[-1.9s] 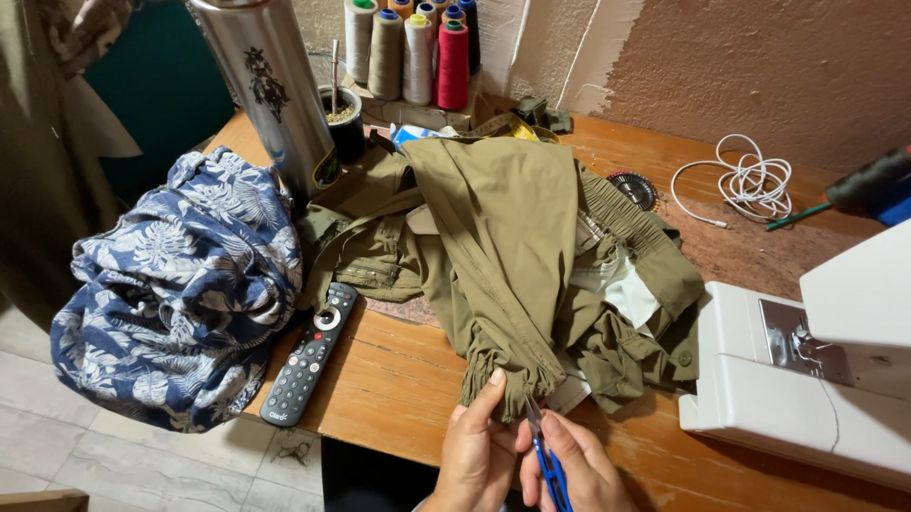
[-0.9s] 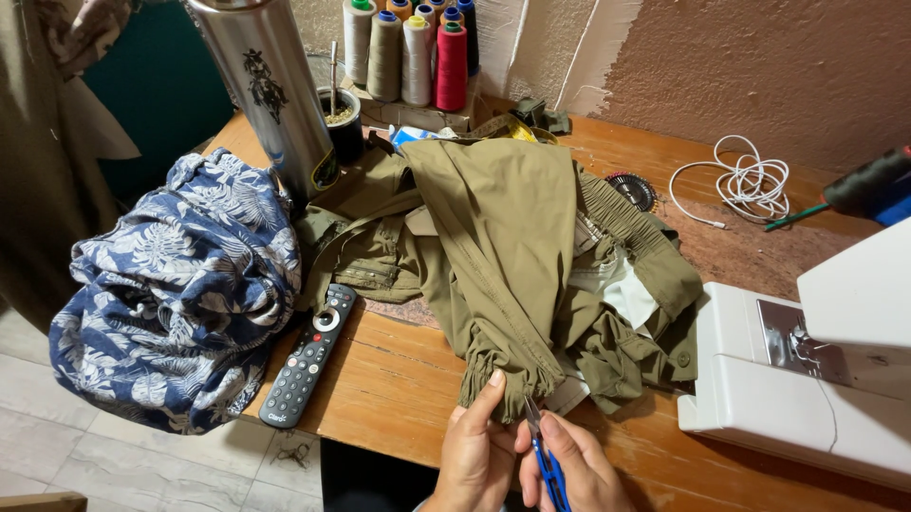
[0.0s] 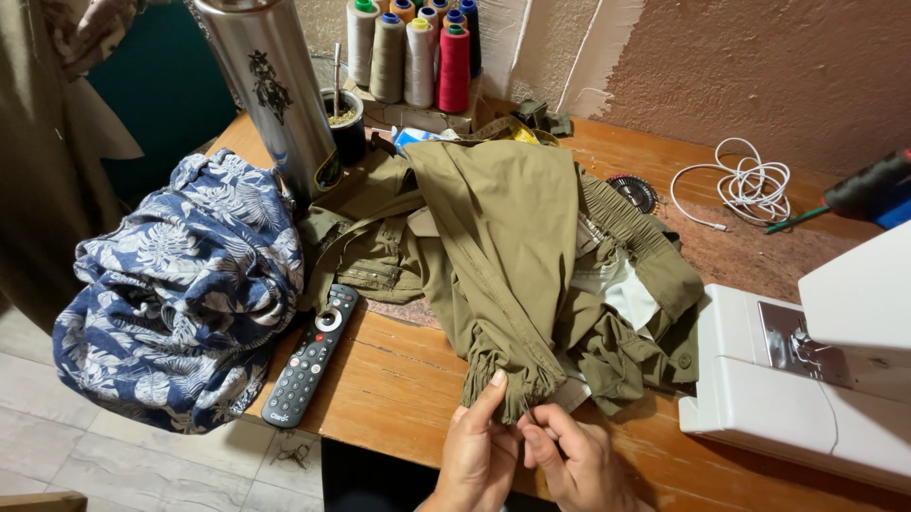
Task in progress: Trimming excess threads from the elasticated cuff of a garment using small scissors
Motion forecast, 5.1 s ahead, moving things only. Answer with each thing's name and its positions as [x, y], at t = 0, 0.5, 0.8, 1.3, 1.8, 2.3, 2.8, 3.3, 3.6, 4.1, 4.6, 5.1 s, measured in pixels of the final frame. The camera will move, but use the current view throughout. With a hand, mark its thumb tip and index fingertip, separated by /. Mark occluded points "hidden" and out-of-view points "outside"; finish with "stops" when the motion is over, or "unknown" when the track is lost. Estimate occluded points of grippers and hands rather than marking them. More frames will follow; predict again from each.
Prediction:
small blue thread snips: [537, 424] [545, 458] [543, 455] [534, 418] [545, 419] [553, 459] [553, 459] [576, 430] [583, 394] [578, 395] [579, 400] [603, 397]
left hand: [502, 374]/[510, 370] [500, 373]/[515, 381] [502, 371]/[512, 401] [505, 377]/[512, 374] [510, 381]/[519, 370] [505, 377]/[519, 379] [504, 377]/[516, 377] [500, 374]/[514, 362] [510, 378]/[521, 372] [522, 390]/[532, 385] [512, 385]/[519, 370] [506, 382]/[510, 368]
right hand: [530, 430]/[525, 433] [541, 419]/[517, 440] [540, 417]/[518, 437] [530, 430]/[531, 424] [543, 413]/[527, 436] [552, 414]/[531, 453] [548, 412]/[529, 453] [588, 393]/[549, 412] [551, 397]/[556, 379] [547, 407]/[548, 387] [544, 404]/[547, 405] [568, 399]/[589, 410]

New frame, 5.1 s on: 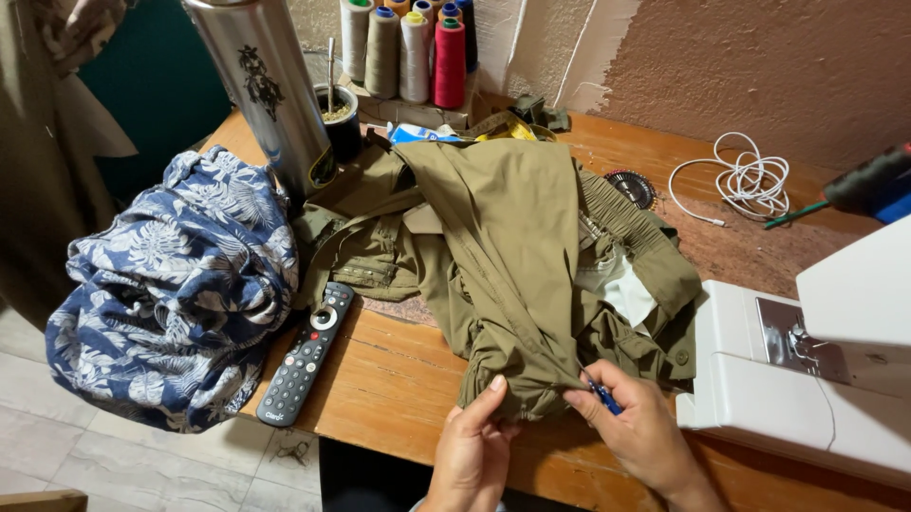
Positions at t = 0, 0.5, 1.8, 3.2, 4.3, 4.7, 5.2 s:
small blue thread snips: [601, 394] [584, 401] [550, 454] [548, 453] [562, 452] [551, 448] [550, 448]
left hand: [504, 379]/[508, 366] [517, 390]/[531, 390] [516, 383]/[515, 416] [516, 384]/[520, 411] [515, 383]/[524, 397] [516, 383]/[524, 410] [516, 384]/[523, 413]
right hand: [566, 396]/[586, 407] [561, 404]/[561, 397] [552, 416]/[525, 447] [551, 415]/[525, 444] [555, 418]/[541, 461] [551, 417]/[532, 450] [553, 417]/[528, 447]

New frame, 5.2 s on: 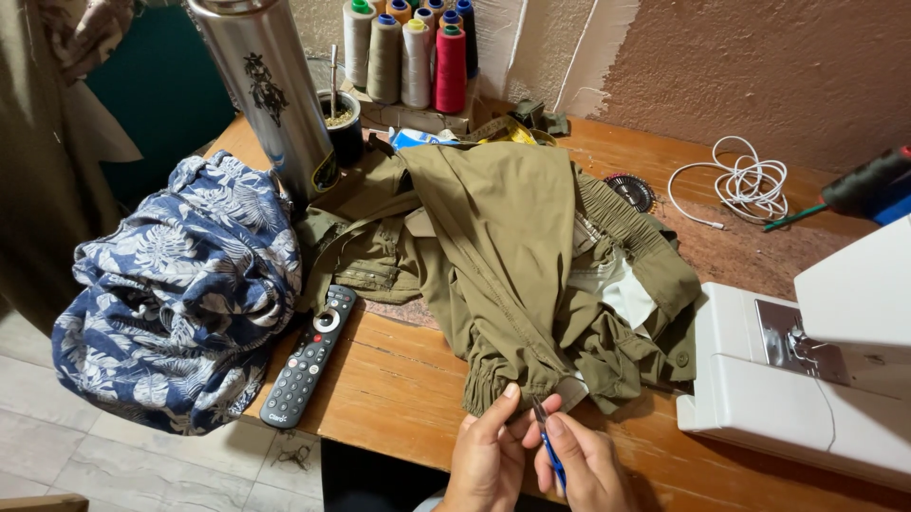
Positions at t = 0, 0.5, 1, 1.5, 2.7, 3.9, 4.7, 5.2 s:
small blue thread snips: [551, 449] [547, 446] [576, 458] [555, 448] [567, 454] [553, 431] [564, 428] [558, 420]
left hand: [517, 386]/[523, 414] [518, 387]/[532, 394] [516, 388]/[528, 390] [515, 384]/[505, 411] [513, 383]/[520, 389] [513, 382]/[525, 388] [510, 381]/[529, 381] [509, 380]/[529, 379]
right hand: [553, 418]/[529, 449] [546, 420]/[526, 447] [570, 419]/[546, 448] [558, 427]/[541, 459] [573, 426]/[540, 456] [562, 429]/[544, 457] [554, 434]/[558, 428] [548, 426]/[557, 422]

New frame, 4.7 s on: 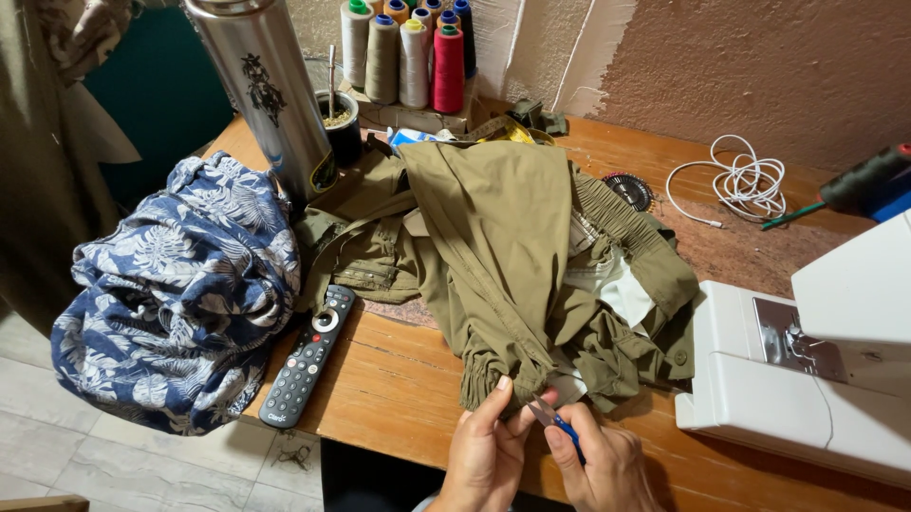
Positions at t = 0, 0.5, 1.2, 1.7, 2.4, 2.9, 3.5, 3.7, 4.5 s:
small blue thread snips: [562, 425] [556, 418] [567, 450] [592, 406] [572, 387] [585, 399] [594, 423] [564, 461] [556, 455]
left hand: [509, 379]/[527, 379] [508, 378]/[527, 377] [509, 378]/[526, 376] [505, 374]/[508, 382] [520, 386]/[521, 363] [514, 382]/[486, 429] [520, 385]/[521, 375] [522, 383]/[513, 393] [522, 385]/[521, 406]
right hand: [552, 431]/[556, 426] [546, 424]/[555, 420] [569, 418]/[540, 458] [565, 417]/[569, 412] [541, 394]/[531, 389] [549, 400]/[563, 403] [606, 403]/[568, 419] [569, 427]/[542, 443] [558, 422]/[533, 444]

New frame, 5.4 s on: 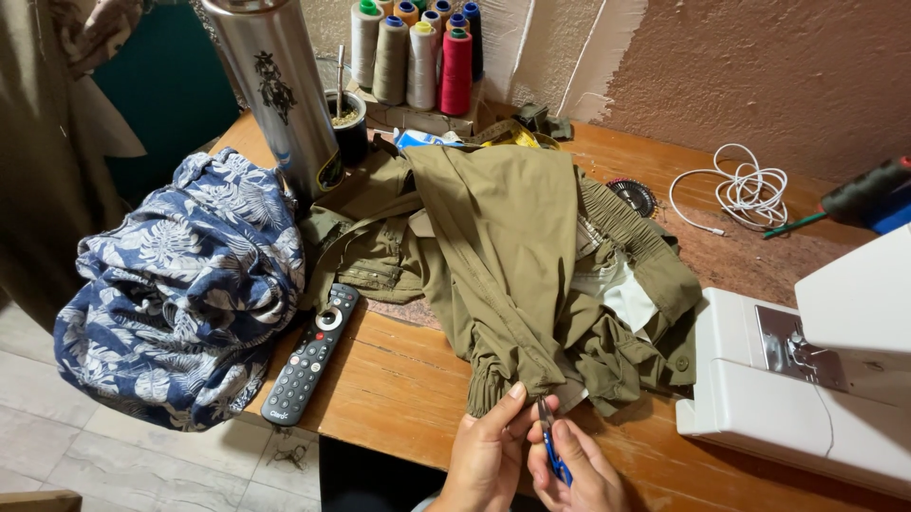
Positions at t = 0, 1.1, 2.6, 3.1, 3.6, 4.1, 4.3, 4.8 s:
small blue thread snips: [554, 448] [577, 391] [603, 392] [583, 394] [579, 400] [583, 398] [583, 405] [577, 417]
left hand: [524, 385]/[529, 407] [521, 383]/[527, 382] [492, 380]/[499, 398] [500, 380]/[519, 383] [520, 387]/[523, 365] [507, 384]/[516, 367] [513, 387]/[520, 381] [510, 389]/[526, 386]
right hand: [561, 422]/[530, 438] [551, 400]/[550, 390] [575, 392]/[565, 377] [553, 401]/[538, 379] [554, 403]/[538, 386] [561, 404]/[561, 406] [562, 405]/[566, 404] [555, 416]/[544, 410]

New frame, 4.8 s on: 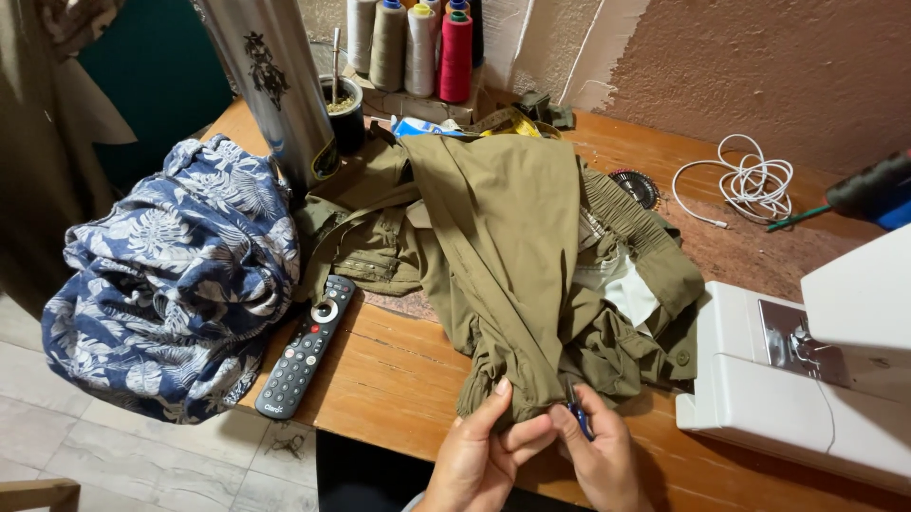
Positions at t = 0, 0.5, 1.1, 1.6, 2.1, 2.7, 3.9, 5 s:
small blue thread snips: [576, 411] [561, 461] [549, 462] [551, 458] [546, 454] [548, 452] stops
right hand: [554, 410]/[543, 404] [570, 433]/[535, 461] [549, 422]/[519, 457] [550, 418]/[521, 454] [551, 417]/[524, 452] [545, 415]/[530, 453] [540, 418]/[533, 456] [550, 413]/[529, 457]

